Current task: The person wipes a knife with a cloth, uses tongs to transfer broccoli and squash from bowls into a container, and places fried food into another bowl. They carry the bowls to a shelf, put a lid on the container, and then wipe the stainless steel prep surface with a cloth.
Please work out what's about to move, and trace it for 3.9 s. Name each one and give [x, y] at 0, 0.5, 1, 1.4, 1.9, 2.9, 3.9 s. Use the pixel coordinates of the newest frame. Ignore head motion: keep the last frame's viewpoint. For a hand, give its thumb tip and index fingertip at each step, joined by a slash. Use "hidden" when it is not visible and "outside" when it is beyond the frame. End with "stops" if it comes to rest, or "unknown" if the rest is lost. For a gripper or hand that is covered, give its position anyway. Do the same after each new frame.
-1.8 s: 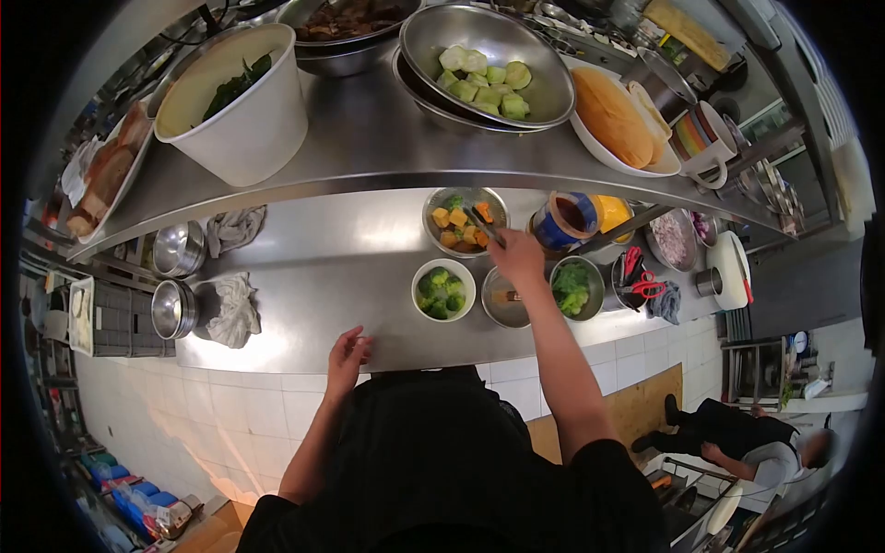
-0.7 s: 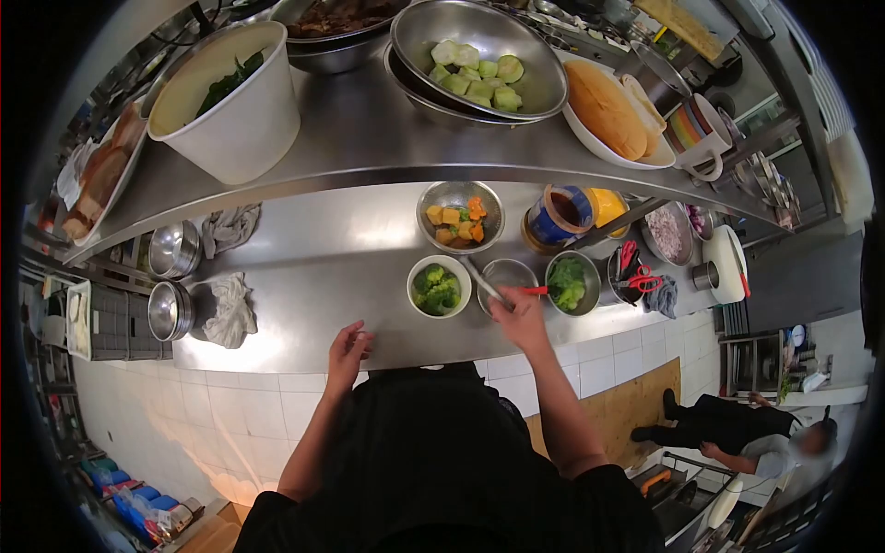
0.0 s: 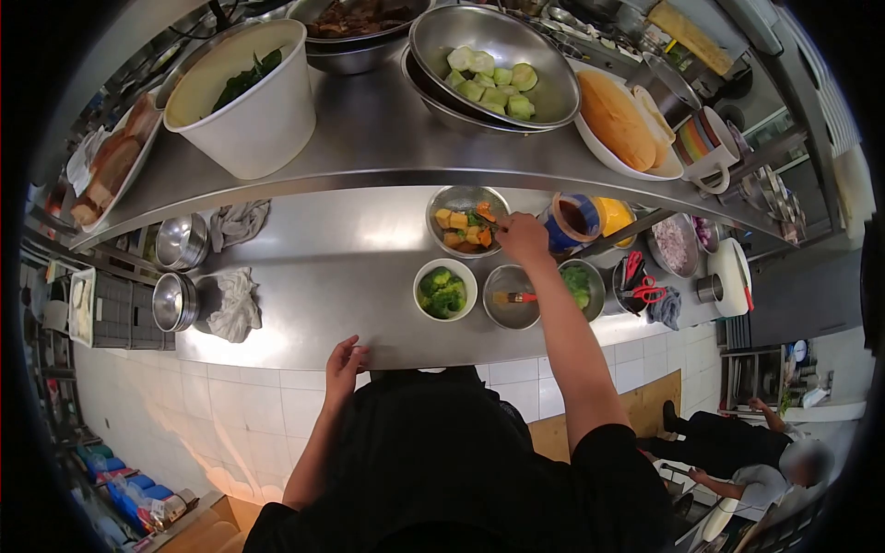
metal tongs: [488, 223] [491, 287] [506, 231] [501, 223] [491, 296] [479, 219] [485, 257]
right hand: [499, 234]/[504, 226] [508, 307]/[506, 300] [514, 245]/[523, 241] [511, 233]/[517, 229] [508, 313]/[506, 303] [488, 229]/[494, 224] [490, 271]/[495, 262]

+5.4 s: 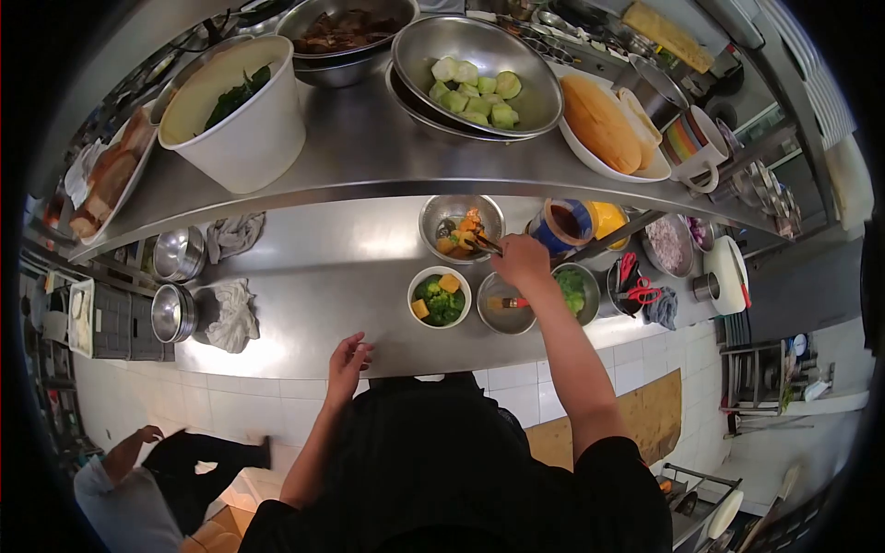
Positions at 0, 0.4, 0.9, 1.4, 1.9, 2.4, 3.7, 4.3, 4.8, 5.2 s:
metal tongs: [485, 245] [475, 248] [493, 266] [463, 300] [491, 274] [460, 240] [472, 239] [477, 267] [499, 258] [483, 244]
right hand: [497, 258]/[504, 252] [487, 261]/[489, 261] [497, 276]/[499, 268] [481, 314]/[475, 303] [503, 290]/[496, 278] [478, 246]/[475, 237] [483, 248]/[490, 242] [497, 283]/[495, 277] [507, 273]/[512, 269] [497, 254]/[500, 250]

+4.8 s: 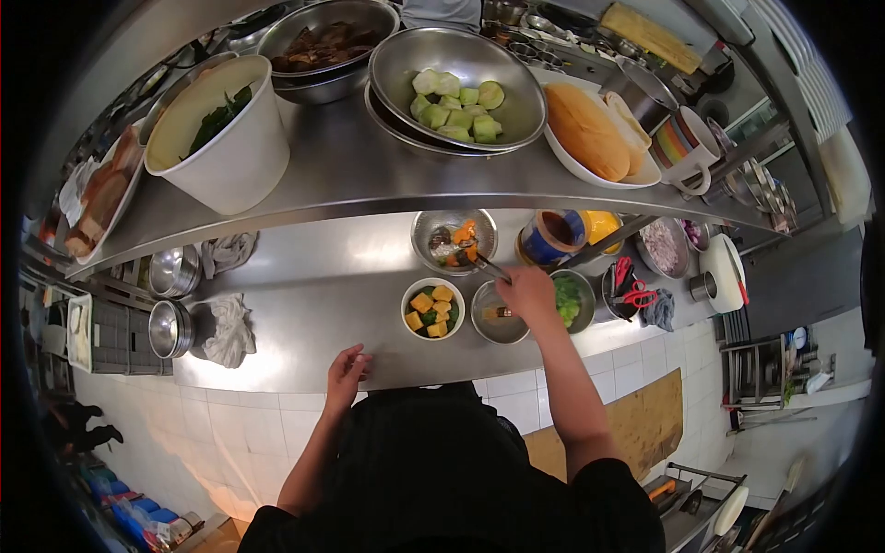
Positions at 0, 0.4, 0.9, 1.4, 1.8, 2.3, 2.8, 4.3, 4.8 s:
metal tongs: [491, 268] [475, 254] [467, 307] [472, 250] [470, 239] [469, 287] [478, 241] [477, 255] [472, 256]
right hand: [499, 283]/[505, 279] [489, 264]/[492, 260] [479, 317]/[480, 310] [485, 259]/[490, 257] [485, 249]/[487, 244] [489, 302]/[490, 300] [490, 247]/[495, 244] [493, 266]/[493, 263] [486, 264]/[489, 259]

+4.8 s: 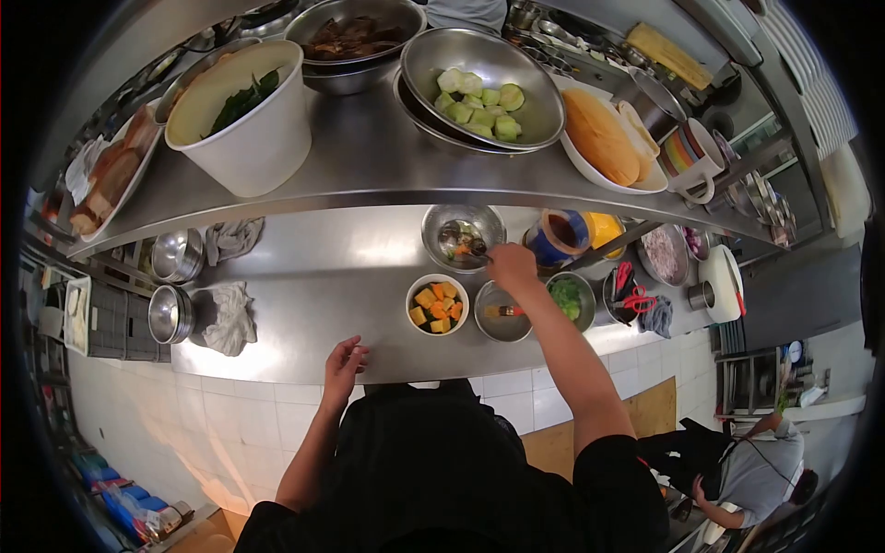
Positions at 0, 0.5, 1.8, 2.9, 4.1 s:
metal tongs: [478, 254] [474, 314] [483, 240] [459, 297] [445, 307]
right hand: [492, 262]/[494, 258] [488, 322]/[488, 312] [493, 255]/[498, 246] [471, 309]/[473, 301] [462, 316]/[463, 313]

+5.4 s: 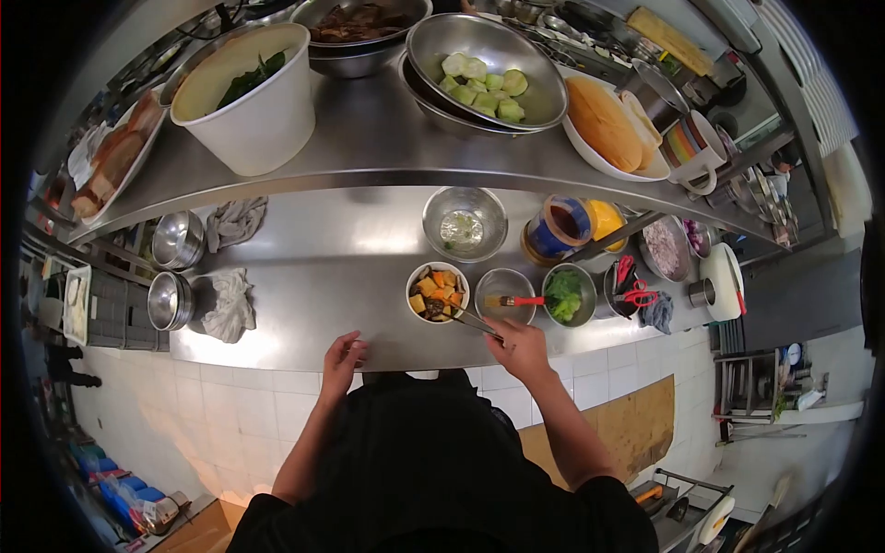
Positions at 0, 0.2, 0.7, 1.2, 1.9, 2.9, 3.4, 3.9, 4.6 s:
metal tongs: [476, 322] [478, 322] [475, 326] [632, 303] hidden hidden hidden hidden hidden
white paper bowl: [437, 293] [437, 293] [437, 293] [437, 297] [404, 327] [407, 312] stops
wide steel bowl: hidden hidden hidden hidden [200, 238] [154, 245] [164, 241] [179, 233] [287, 290]
fried food pieces: hidden hidden hidden hidden [193, 238] [139, 248] [150, 237] [155, 236] [255, 294]
left hand: [358, 344]/[359, 334] [363, 345]/[365, 334] [415, 321]/[414, 318] [420, 317]/[422, 321] [390, 350]/[395, 352] [173, 265]/[170, 258] [175, 253]/[173, 254] [181, 273]/[182, 268] [167, 309]/[154, 299]
right hand: [490, 338]/[489, 321] [486, 342]/[491, 328] [481, 342]/[488, 332] [623, 322]/[628, 317] [632, 310]/[634, 300] [410, 359]/[409, 354] [360, 374]/[361, 369] [296, 353]/[297, 348] [294, 310]/[298, 314]

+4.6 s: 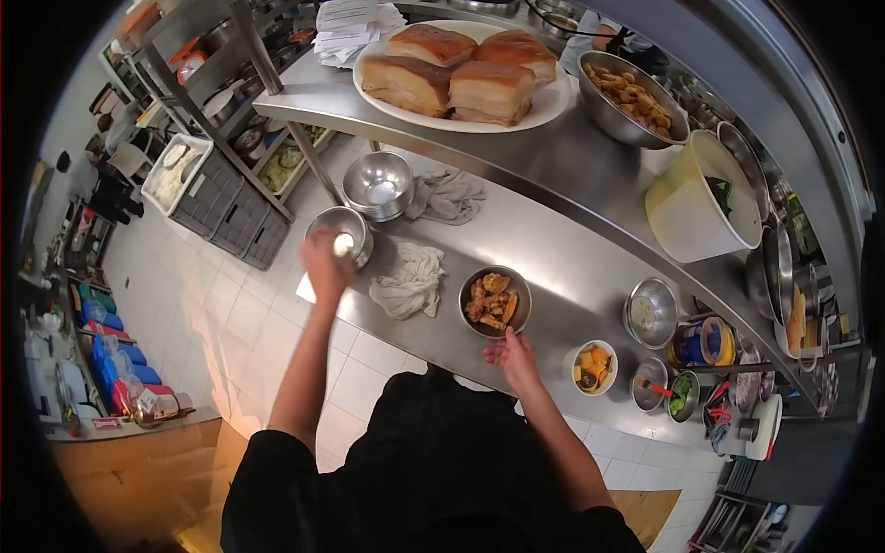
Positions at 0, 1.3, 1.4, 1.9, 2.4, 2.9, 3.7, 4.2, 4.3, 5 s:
white paper bowl: [593, 368] [593, 368] [593, 368] [593, 368] [593, 368] [593, 368] [509, 360] [223, 317] [206, 303] [126, 252]
wide steel bowl: [495, 301] [514, 288] [516, 283] [546, 273] [398, 179] [379, 183] [379, 183] [379, 183] [379, 183] hidden
small steel bowl: [339, 238] [414, 280] [449, 302] [481, 309] [465, 318] [471, 316] [323, 373] [167, 370] [166, 373] [132, 346]
fried food pieces: [491, 300] [516, 284] [521, 279] [487, 307] [467, 319] [497, 319] [292, 385] [133, 369] [135, 369] [111, 333]
left hand: [352, 255]/[343, 237] [391, 294]/[385, 293] [426, 312]/[417, 313] [461, 326]/[453, 324] [449, 331]/[444, 335] [455, 340]/[453, 339] [308, 402]/[307, 402] [169, 393]/[169, 397] [167, 393]/[168, 395] [130, 356]/[130, 357]
right hand: [509, 328]/[504, 331] [533, 316]/[535, 316] [538, 315]/[541, 315] [555, 306]/[560, 302] [459, 238]/[454, 235] [586, 404]/[577, 403] [527, 381]/[525, 380] [233, 320]/[234, 322] [214, 299]/[216, 301] [129, 244]/[130, 246]

